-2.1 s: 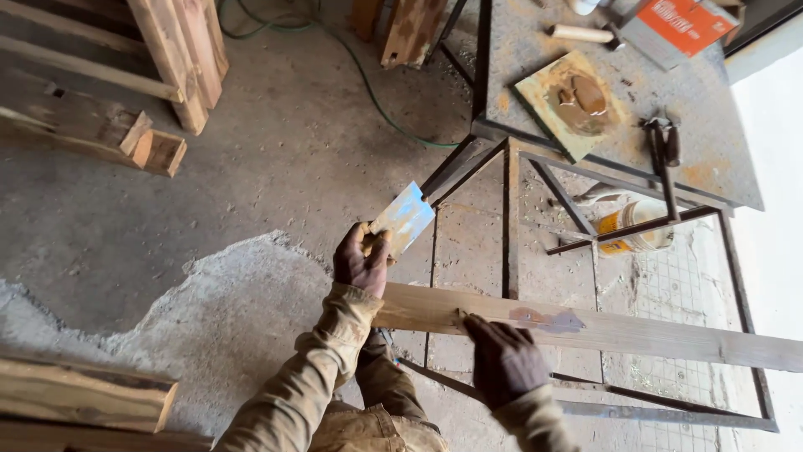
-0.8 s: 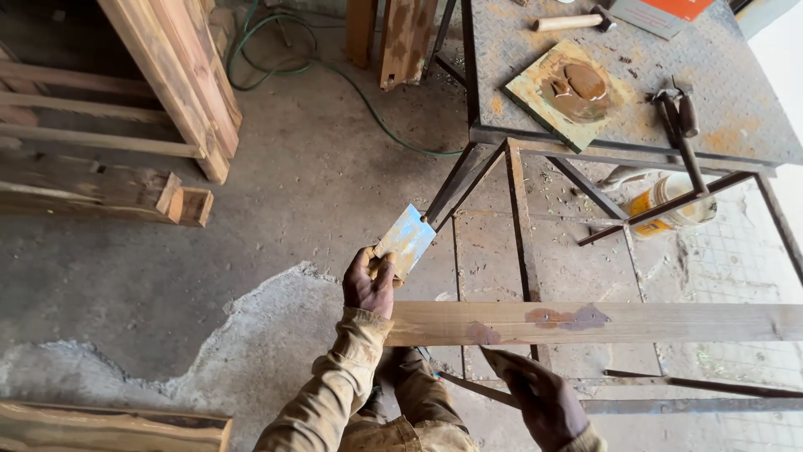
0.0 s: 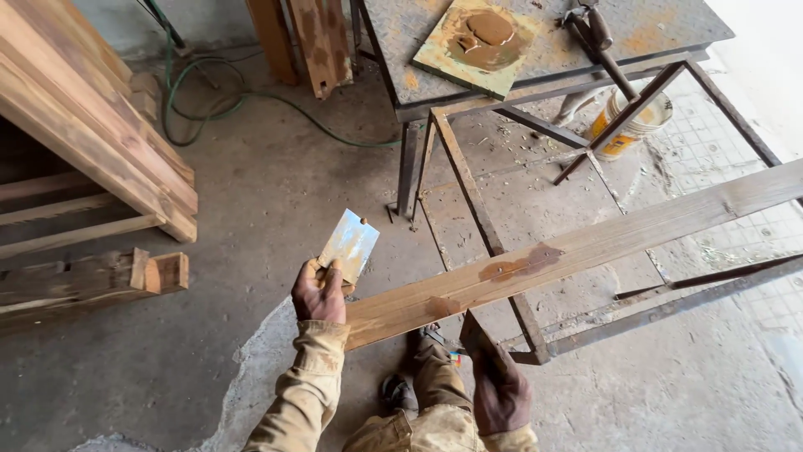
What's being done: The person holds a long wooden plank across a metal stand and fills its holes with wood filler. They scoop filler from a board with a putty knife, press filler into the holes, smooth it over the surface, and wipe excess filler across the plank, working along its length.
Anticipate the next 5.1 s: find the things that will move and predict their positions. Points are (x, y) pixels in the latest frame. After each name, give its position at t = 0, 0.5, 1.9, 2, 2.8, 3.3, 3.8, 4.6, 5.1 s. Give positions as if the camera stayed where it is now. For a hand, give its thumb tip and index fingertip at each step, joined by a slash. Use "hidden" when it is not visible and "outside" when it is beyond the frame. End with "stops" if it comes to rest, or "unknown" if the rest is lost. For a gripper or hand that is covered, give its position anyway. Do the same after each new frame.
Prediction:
light blue filler-smeared scraper blade: (348, 250) (351, 252) (344, 239) (345, 241) (339, 243) (335, 242) (324, 234) (334, 249) (293, 269)
dark metal putty blade: (481, 343) (430, 342) hidden hidden (452, 292) (494, 308) (478, 323) (744, 275) (719, 212)
left hand: (336, 262)/(334, 261) (338, 265)/(334, 263) (331, 255)/(324, 249) (333, 257)/(322, 249) (330, 257)/(316, 250) (325, 257)/(329, 253) (313, 250)/(312, 250) (322, 265)/(319, 265) unknown
right hand: (478, 359)/(480, 338) (416, 354)/(447, 316) unknown

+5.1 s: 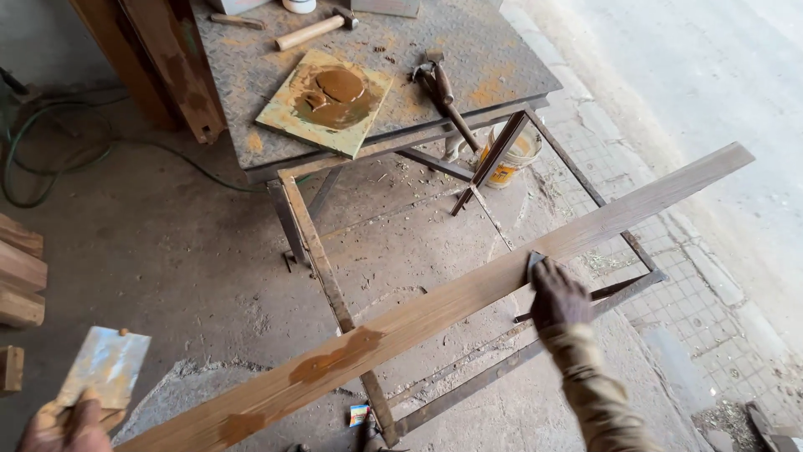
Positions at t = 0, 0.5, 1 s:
light blue filler-smeared scraper blade: (85, 387) (60, 403) (73, 377)
dark metal putty blade: (536, 267) (530, 286) (530, 263)
right hand: (549, 280)/(539, 265) (544, 298)/(528, 279) (533, 264)/(524, 263)

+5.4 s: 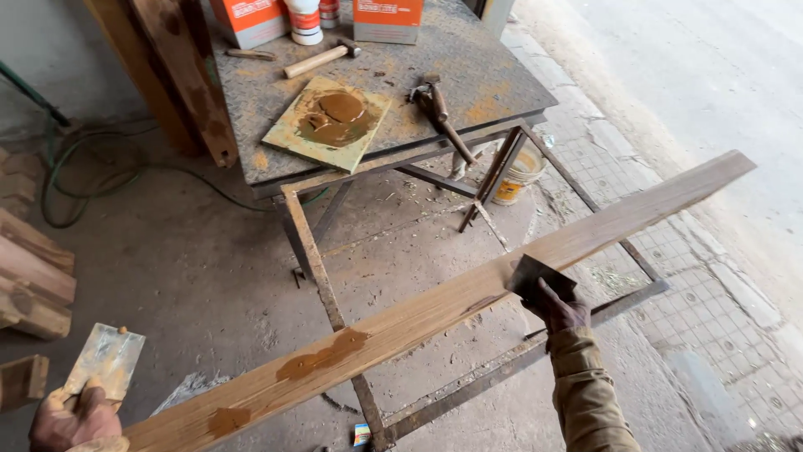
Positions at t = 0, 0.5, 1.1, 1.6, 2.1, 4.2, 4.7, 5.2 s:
dark metal putty blade: (540, 280) (517, 303) (509, 282) (474, 299) (481, 317) (366, 161) (364, 181) (378, 198)
right hand: (545, 285)/(544, 278) (523, 304)/(521, 296) (515, 284)/(507, 279) (480, 300)/(477, 298) (482, 312)/(471, 309) (372, 168)/(366, 160) (377, 195)/(367, 179) (386, 189)/(376, 188)

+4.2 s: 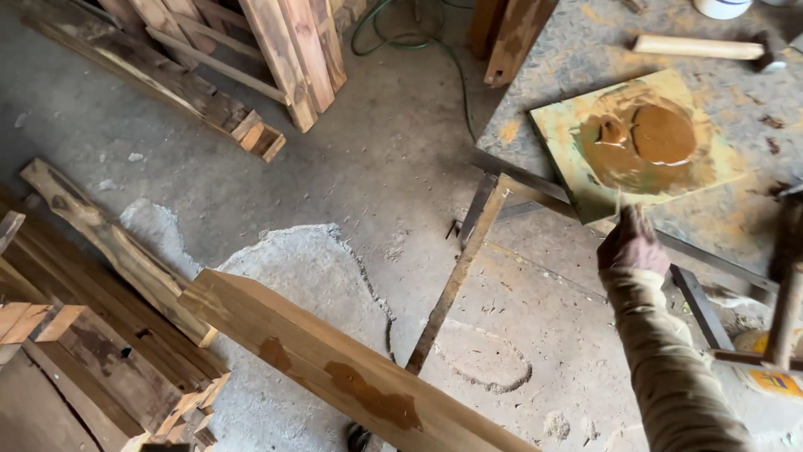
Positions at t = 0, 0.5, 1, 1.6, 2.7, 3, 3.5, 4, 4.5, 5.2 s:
light blue filler-smeared scraper blade: hidden hidden hidden (306, 319) (282, 396) (268, 356) (259, 324) (272, 322) (276, 324) (277, 334)
dark metal putty blade: (624, 210) (595, 227) (588, 266) (480, 392) (435, 405) (424, 383) (358, 353) (344, 344) (351, 340) outside
right hand: (621, 224)/(625, 207) (592, 254)/(601, 226) (610, 269)/(600, 254) (497, 429)/(497, 413) (436, 417)/(442, 402) (426, 395)/(434, 376) (351, 369)/(365, 349) (338, 373)/(347, 337) (343, 373)/(354, 341) outside

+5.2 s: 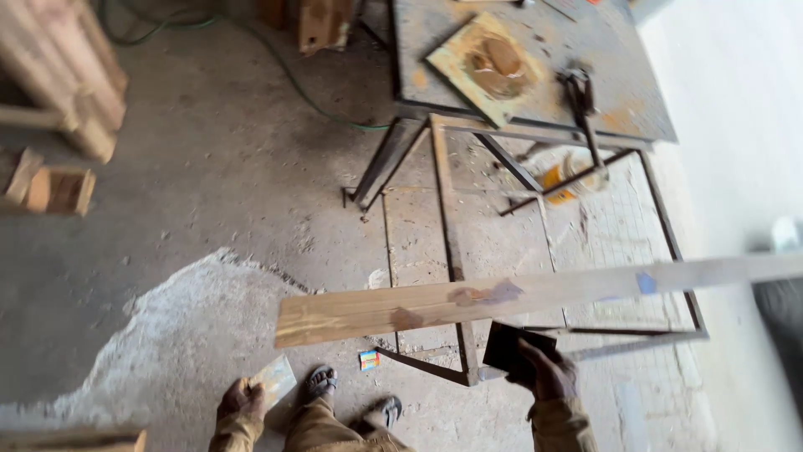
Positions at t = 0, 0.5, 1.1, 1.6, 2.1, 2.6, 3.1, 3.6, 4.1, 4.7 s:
light blue filler-smeared scraper blade: (272, 382) (348, 388) (431, 395) (423, 390) (425, 403) (419, 392) (400, 446) (336, 384) (291, 370) (311, 361)
dark metal putty blade: (516, 350) outside outside outside outside outside outside outside (533, 311) (520, 313)
right hand: (524, 346)/(524, 342) outside outside outside outside outside unknown

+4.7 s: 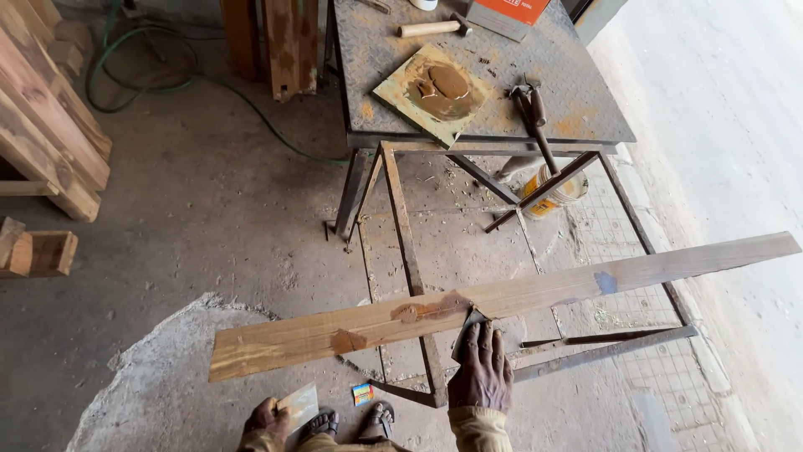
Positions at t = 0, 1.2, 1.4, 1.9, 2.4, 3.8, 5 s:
light blue filler-smeared scraper blade: (297, 407) (307, 418) (311, 422) stops
dark metal putty blade: (469, 331) (515, 350) (523, 330) (480, 321) (416, 316) (470, 335) (458, 335)
left hand: (288, 409)/(279, 405) (301, 430)/(290, 430) (301, 422)/(287, 421) (301, 429)/(291, 431) (294, 434)/(283, 435) (294, 426)/(286, 429) (298, 429)/(286, 426)
right hand: (471, 361)/(478, 326) (516, 348)/(512, 343) (519, 335)/(514, 319) (484, 331)/(476, 323) (438, 341)/(415, 315) (471, 355)/(458, 332) (461, 351)/(451, 327)

